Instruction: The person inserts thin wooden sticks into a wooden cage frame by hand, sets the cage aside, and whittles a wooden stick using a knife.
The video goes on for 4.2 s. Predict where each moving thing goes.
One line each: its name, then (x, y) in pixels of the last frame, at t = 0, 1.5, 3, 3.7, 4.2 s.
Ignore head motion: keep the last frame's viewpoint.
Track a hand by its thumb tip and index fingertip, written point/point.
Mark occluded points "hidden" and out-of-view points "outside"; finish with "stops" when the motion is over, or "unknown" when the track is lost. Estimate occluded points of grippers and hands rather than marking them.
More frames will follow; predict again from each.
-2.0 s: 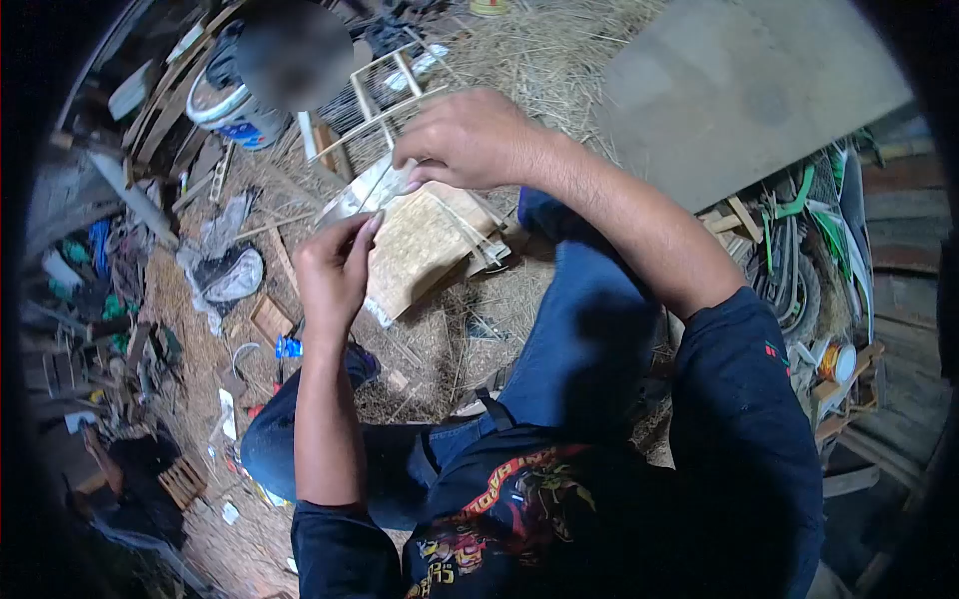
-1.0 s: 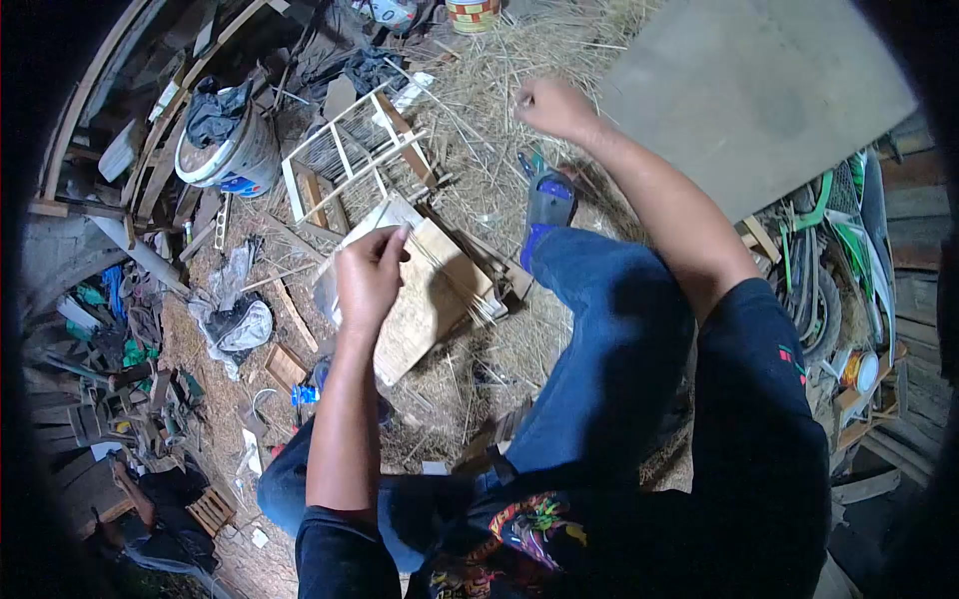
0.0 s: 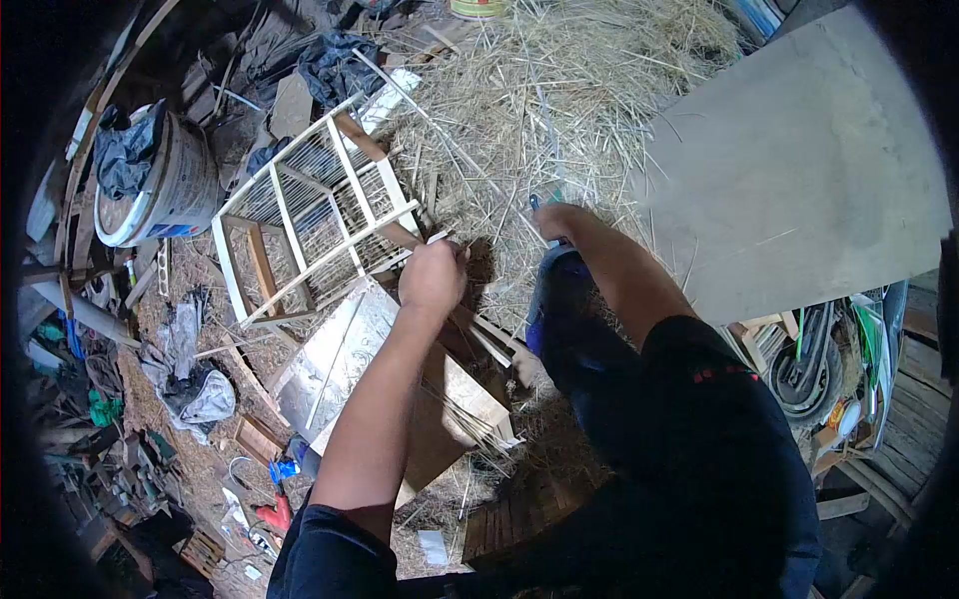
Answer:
thin wooden stick: hidden (321, 574) outside outside outside
knife with black handle: (550, 150) (461, 200) (302, 551) outside (355, 573)
left hand: (461, 258)/(453, 259) outside/(347, 579) outside outside outside
right hand: (550, 233)/(545, 228) (400, 352)/(418, 275) outside outside outside

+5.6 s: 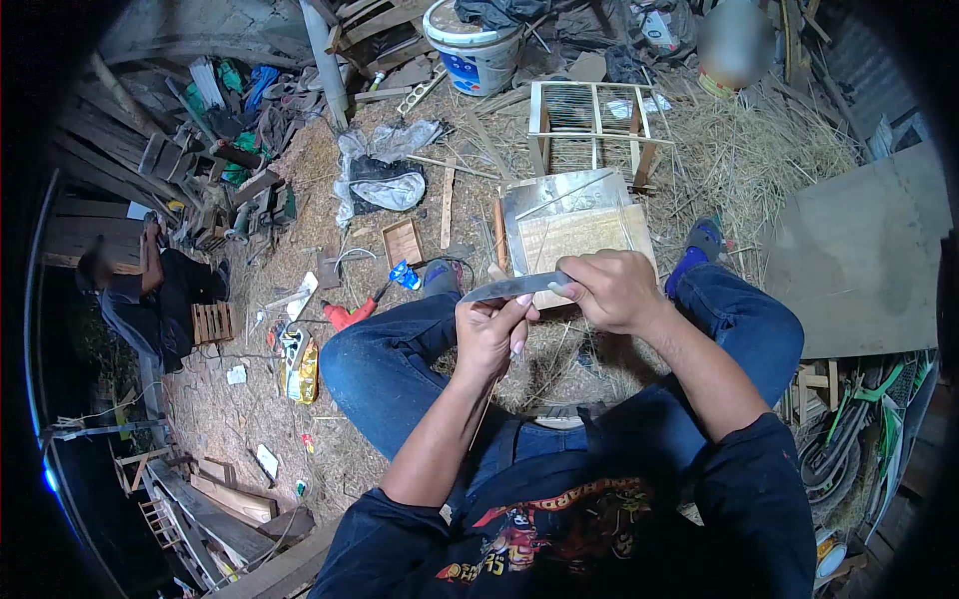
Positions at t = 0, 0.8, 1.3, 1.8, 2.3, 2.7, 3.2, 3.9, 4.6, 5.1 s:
knife with black handle: (536, 283) (533, 283) (577, 227) (532, 285) (543, 280) (583, 223) (536, 282) (573, 240) (537, 286) (594, 206)
right hand: (559, 287)/(567, 276) (556, 291)/(567, 279) (590, 237)/(601, 238) (556, 293)/(569, 286) (564, 288)/(571, 275) (592, 245)/(599, 240) (560, 291)/(570, 283) (589, 252)/(592, 248) (561, 291)/(568, 279) (607, 224)/(611, 221)

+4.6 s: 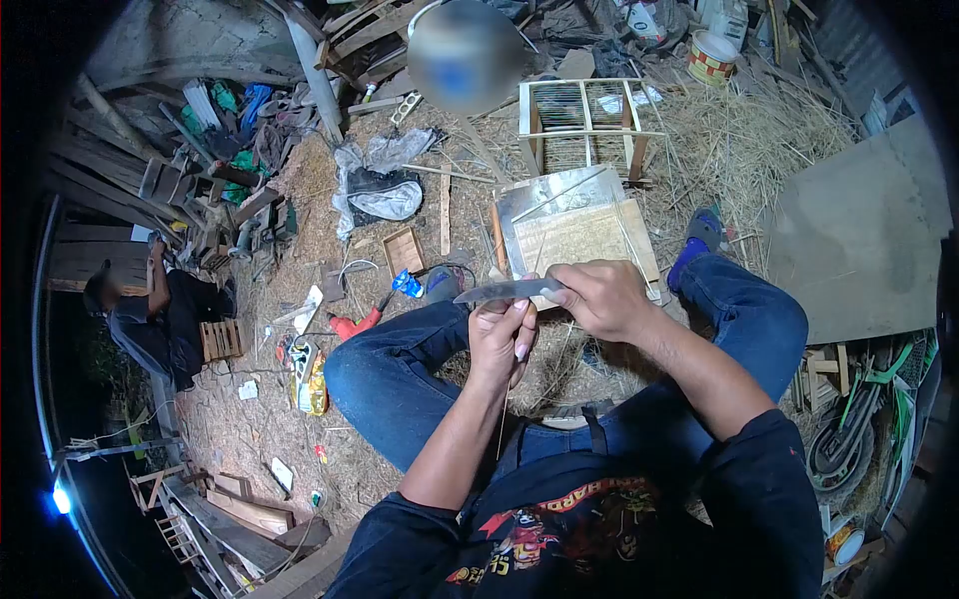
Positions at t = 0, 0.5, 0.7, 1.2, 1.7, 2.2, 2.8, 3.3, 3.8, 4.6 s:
knife with black handle: (527, 288) (580, 203) (557, 241) (523, 290) (528, 290) (528, 288) (536, 280) (533, 278) (537, 277) (590, 214)
left hand: (521, 294)/(535, 298) (512, 302)/(523, 280) (503, 291)/(513, 274) (522, 298)/(530, 294) (526, 297)/(536, 280) (532, 297)/(538, 294) (534, 291)/(541, 298) (523, 294)/(530, 288) (532, 291)/(539, 287) (513, 288)/(524, 281)
right hand: (552, 291)/(559, 279) (594, 221)/(600, 218) (571, 254)/(574, 245) (550, 299)/(556, 283) (556, 297)/(564, 286) (555, 296)/(561, 283) (562, 287)/(568, 272) (560, 278)/(565, 267) (560, 284)/(563, 270) (585, 234)/(586, 242)

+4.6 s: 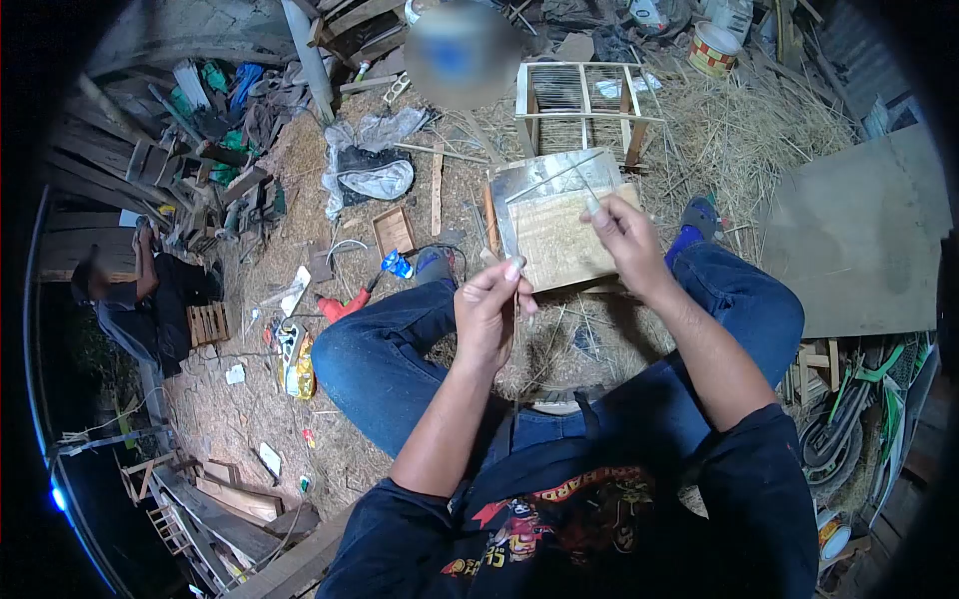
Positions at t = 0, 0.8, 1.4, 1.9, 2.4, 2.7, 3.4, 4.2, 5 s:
thin wooden stick: (514, 299) (481, 261) (491, 245) (535, 265) (548, 256) (527, 229) (536, 225) (548, 252) (497, 302)
knife with black handle: (592, 195) (545, 243) (611, 176) (660, 160) (640, 139) (585, 200) (550, 225) (547, 216) (611, 208)
left hand: (511, 268)/(522, 261) (437, 234)/(442, 239) (406, 255)/(404, 251) (486, 307)/(489, 306) (516, 301)/(531, 313) (501, 278)/(519, 286) (515, 259)/(539, 278) (532, 266)/(546, 277) (509, 268)/(535, 286)
right hand: (587, 214)/(586, 223) (539, 294)/(546, 294) (591, 232)/(597, 223) (620, 186)/(627, 180) (618, 173)/(624, 159) (604, 229)/(603, 223) (569, 236)/(574, 236) (561, 233)/(570, 235) (587, 213)/(593, 218)

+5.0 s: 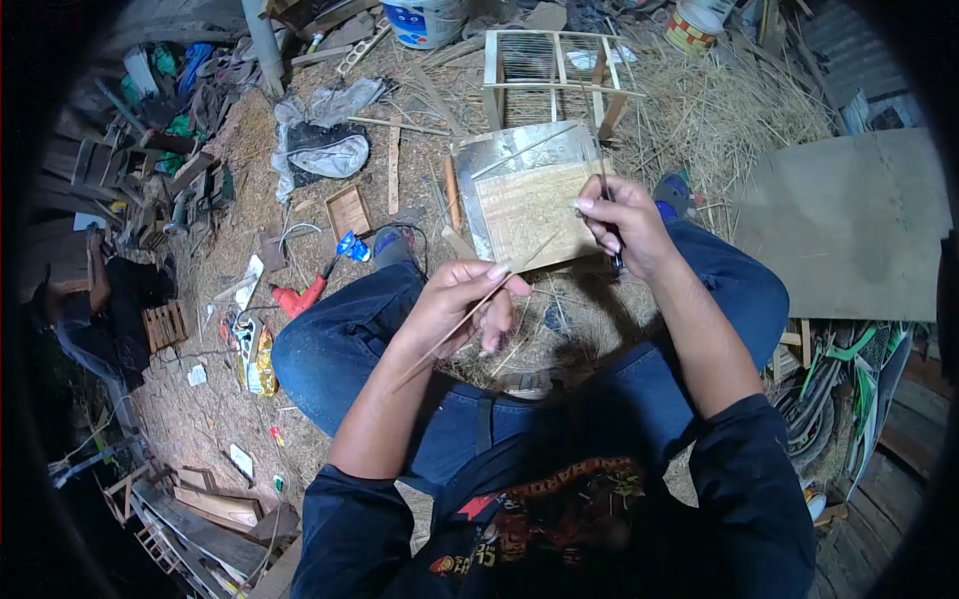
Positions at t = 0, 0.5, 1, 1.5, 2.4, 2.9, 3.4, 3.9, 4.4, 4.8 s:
thin wooden stick: (479, 304) (514, 275) (513, 242) (396, 348) (416, 359) (423, 352) (421, 353) (428, 348) stops
knife with black handle: (607, 195) (569, 189) (515, 227) (394, 343) (430, 339) (430, 343) (428, 328) (430, 324) (435, 315) (520, 164)
left hand: (492, 265)/(522, 284) (513, 257)/(526, 267) (506, 230)/(520, 242) (392, 351)/(419, 353) (417, 373)/(411, 386) (420, 368)/(413, 384) (423, 367)/(414, 386) (430, 365)/(418, 386) stops
right hand: (580, 199)/(585, 205) (563, 213)/(566, 204) (540, 233)/(555, 239) (431, 347)/(448, 333) (458, 350)/(485, 340) (456, 352)/(481, 342) (455, 337)/(482, 327) (452, 331)/(483, 316) (455, 317)/(487, 301) (525, 191)/(552, 196)

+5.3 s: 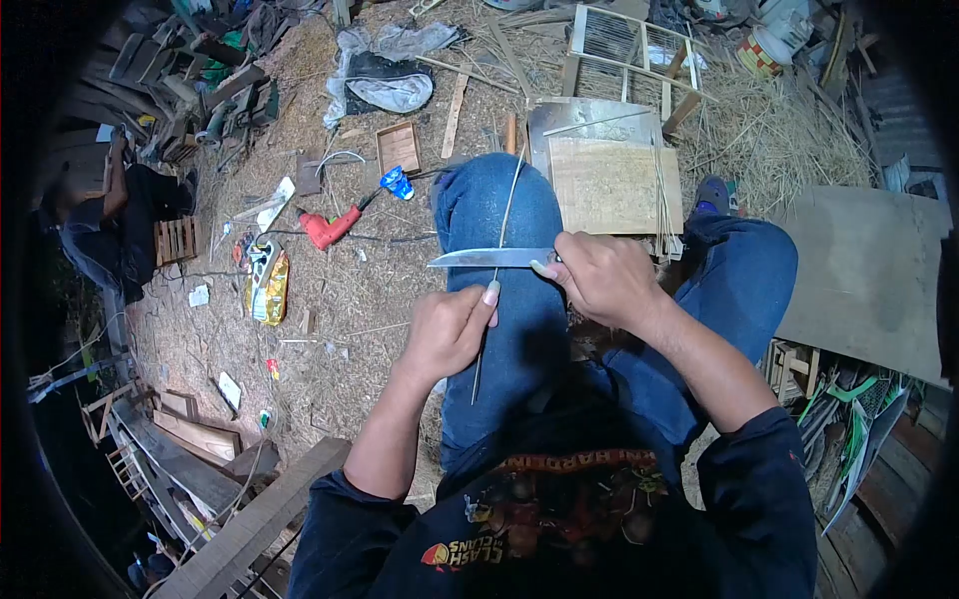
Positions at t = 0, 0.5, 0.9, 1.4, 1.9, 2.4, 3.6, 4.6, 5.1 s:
knife with black handle: (517, 258) (509, 272) (513, 269) (513, 252) (520, 248) (512, 245) (525, 218) (646, 115) (553, 108)
left hand: (494, 292)/(488, 317) (502, 286)/(493, 306) (508, 291)/(493, 308) (506, 287)/(492, 307) (503, 286)/(497, 307) (504, 284)/(495, 314) (503, 282)/(494, 310) (486, 286)/(480, 325) (462, 279)/(460, 317)
right hand: (549, 269)/(574, 259) (538, 265)/(572, 260) (538, 265)/(574, 260) (540, 259)/(574, 253) (545, 255)/(578, 247) (544, 239)/(580, 235) (546, 226)/(580, 219) (644, 115)/(645, 142) (533, 139)/(539, 157)

